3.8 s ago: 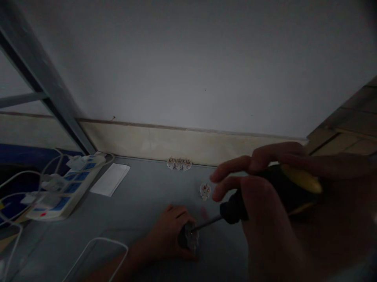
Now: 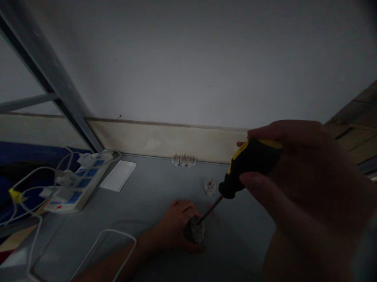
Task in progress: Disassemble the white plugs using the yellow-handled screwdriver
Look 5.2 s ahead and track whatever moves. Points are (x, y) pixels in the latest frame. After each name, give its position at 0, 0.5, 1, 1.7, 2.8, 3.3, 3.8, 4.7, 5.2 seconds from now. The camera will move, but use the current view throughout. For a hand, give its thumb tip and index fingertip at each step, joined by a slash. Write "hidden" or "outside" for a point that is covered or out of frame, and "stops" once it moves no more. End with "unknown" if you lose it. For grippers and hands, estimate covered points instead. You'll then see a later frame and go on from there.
yellow and black screwdriver: (237, 174) (237, 174) (238, 172) (238, 170) (237, 169) (236, 168) (237, 167) (239, 166) (260, 159)
right hand: (242, 170)/(257, 137) (250, 165)/(250, 136) (262, 162)/(254, 133) (240, 159)/(253, 131) (257, 157)/(260, 124) (250, 154)/(252, 126) unknown

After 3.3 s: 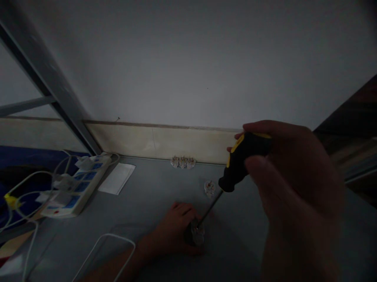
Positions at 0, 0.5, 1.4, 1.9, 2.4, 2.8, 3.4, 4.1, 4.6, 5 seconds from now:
yellow and black screwdriver: (234, 171) (235, 170) (237, 168) (256, 161) (275, 155) (273, 152) (222, 183) (207, 198) stops
small screw: hidden hidden hidden hidden (193, 207) (191, 202) hidden hidden (183, 206) (183, 206)
left hand: (202, 258)/(200, 222) (201, 257)/(200, 222) (201, 257)/(200, 221) (201, 257)/(200, 220) (193, 215)/(192, 202) (185, 203)/(188, 203) (184, 208)/(186, 210) (181, 207)/(186, 208) outside/(202, 221) (198, 251)/(200, 223)

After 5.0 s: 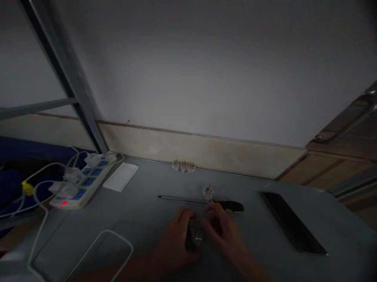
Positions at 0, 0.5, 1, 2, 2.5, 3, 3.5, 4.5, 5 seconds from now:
clear plug cover: (197, 231) (202, 233) (201, 234) (207, 220) (195, 230) (195, 228) (193, 233) (189, 223) (191, 228)
white plug base: (195, 236) (195, 236) (195, 240) (198, 257) (198, 263) stops
brass plug pin: hidden hidden hidden hidden hidden hidden (195, 229) (201, 212) (198, 214)
left hand: (195, 249)/(198, 223) (197, 253)/(203, 230) (197, 253)/(202, 231) (196, 280)/(201, 246) (194, 241)/(197, 217) (190, 238)/(195, 214) (192, 242)/(198, 219) (187, 233)/(189, 210) (188, 238)/(193, 215)
right hand: (202, 220)/(204, 214) (195, 234)/(198, 221) (197, 232)/(197, 225) (207, 212)/(200, 209) (199, 223)/(192, 211) (205, 216)/(201, 212) (196, 221)/(196, 225) (204, 211)/(204, 214) (198, 224)/(196, 226)

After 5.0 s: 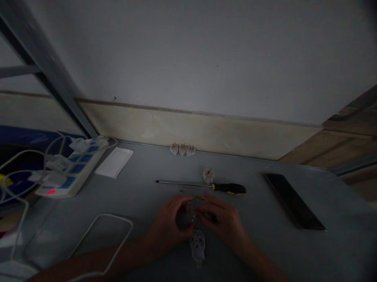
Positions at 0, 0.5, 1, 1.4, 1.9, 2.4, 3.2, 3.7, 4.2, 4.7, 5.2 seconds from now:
clear plug cover: (191, 211) (185, 200) (188, 203) (194, 213) (189, 213) (188, 214) (184, 213) (185, 213) (187, 232) (184, 210) (184, 210)
brass plug pin: (196, 211) (198, 198) (199, 201) hidden hidden hidden (198, 202) stops
brass plug pin: hidden hidden hidden (197, 214) (200, 199) (197, 206) (199, 202) (201, 202) (201, 202) (200, 203) hidden
left hand: (188, 223)/(193, 201) (186, 211)/(183, 192) (187, 215)/(188, 194) (193, 227)/(198, 201) (188, 228)/(191, 205) (185, 225)/(189, 206) (182, 224)/(188, 204) (182, 224)/(189, 205) (184, 242)/(191, 233) (183, 227)/(185, 199) (185, 224)/(186, 200)
right hand: (199, 211)/(196, 213) (206, 202)/(203, 200) (205, 201)/(201, 201) (198, 215)/(192, 213) (208, 204)/(205, 203) (206, 206)/(202, 207) (204, 203)/(202, 203) (208, 200)/(205, 199) (206, 203)/(204, 201) (204, 206)/(204, 205) (204, 203)/(204, 205)

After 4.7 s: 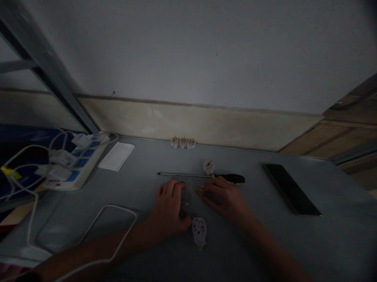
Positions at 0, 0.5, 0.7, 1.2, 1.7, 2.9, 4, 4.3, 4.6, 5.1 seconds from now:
clear plug cover: (186, 199) (185, 199) (185, 201) (185, 200) (192, 202) (193, 195) (195, 201) (195, 201) (195, 201) (195, 198)
brass plug pin: (199, 189) (200, 190) (200, 190) (203, 192) (198, 196) hidden hidden hidden hidden hidden
brass plug pin: (199, 191) (199, 191) (199, 191) (199, 191) hidden (202, 191) (197, 201) (197, 200) hidden hidden
left hand: (184, 214)/(186, 189) (186, 212)/(187, 190) (186, 211)/(186, 190) (185, 213)/(187, 190) (192, 214)/(194, 193) (195, 208)/(192, 184) (197, 213)/(197, 188) (198, 213)/(198, 189) (198, 214)/(199, 189) (196, 211)/(194, 187)
right hand: (204, 195)/(204, 195) (204, 192)/(204, 194) (206, 191)/(205, 192) (207, 192)/(203, 190) (202, 197)/(200, 198) (203, 192)/(199, 192) (202, 200)/(197, 200) (204, 200)/(198, 200) (203, 203)/(193, 202) (205, 188)/(201, 187)

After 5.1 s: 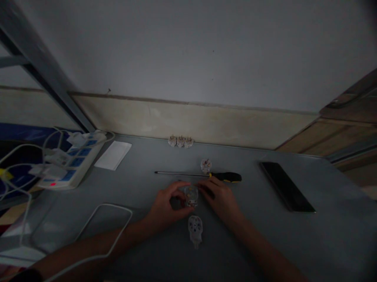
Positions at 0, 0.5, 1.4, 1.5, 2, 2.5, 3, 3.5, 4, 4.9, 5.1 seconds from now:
clear plug cover: (191, 196) (192, 197) (191, 197) (191, 197) (190, 197) (190, 198) (198, 213) (203, 201) (202, 201) (198, 204) (197, 204)
white plug base: (195, 230) (195, 230) (195, 230) (195, 230) (195, 230) (195, 230) (195, 230) (195, 228) (189, 201) (191, 204) (191, 204)
brass plug pin: (199, 187) (197, 191) (196, 195) (195, 195) (194, 196) hidden hidden hidden hidden hidden hidden
left hand: (192, 209)/(190, 185) (191, 209)/(191, 186) (192, 209)/(189, 185) (191, 208)/(189, 185) (192, 209)/(189, 185) (196, 211)/(191, 186) (197, 232)/(198, 194) (196, 251)/(198, 215) (188, 214)/(191, 190) (191, 218)/(196, 192) (194, 219)/(196, 191)
right hand: (202, 187)/(198, 185) (202, 191)/(199, 192) (200, 197)/(197, 199) (201, 195)/(197, 198) (199, 197)/(196, 200) (204, 191)/(201, 186) (210, 219)/(193, 201) (209, 212)/(201, 191) (204, 209)/(203, 197) (196, 204)/(194, 200) (195, 202)/(194, 199)

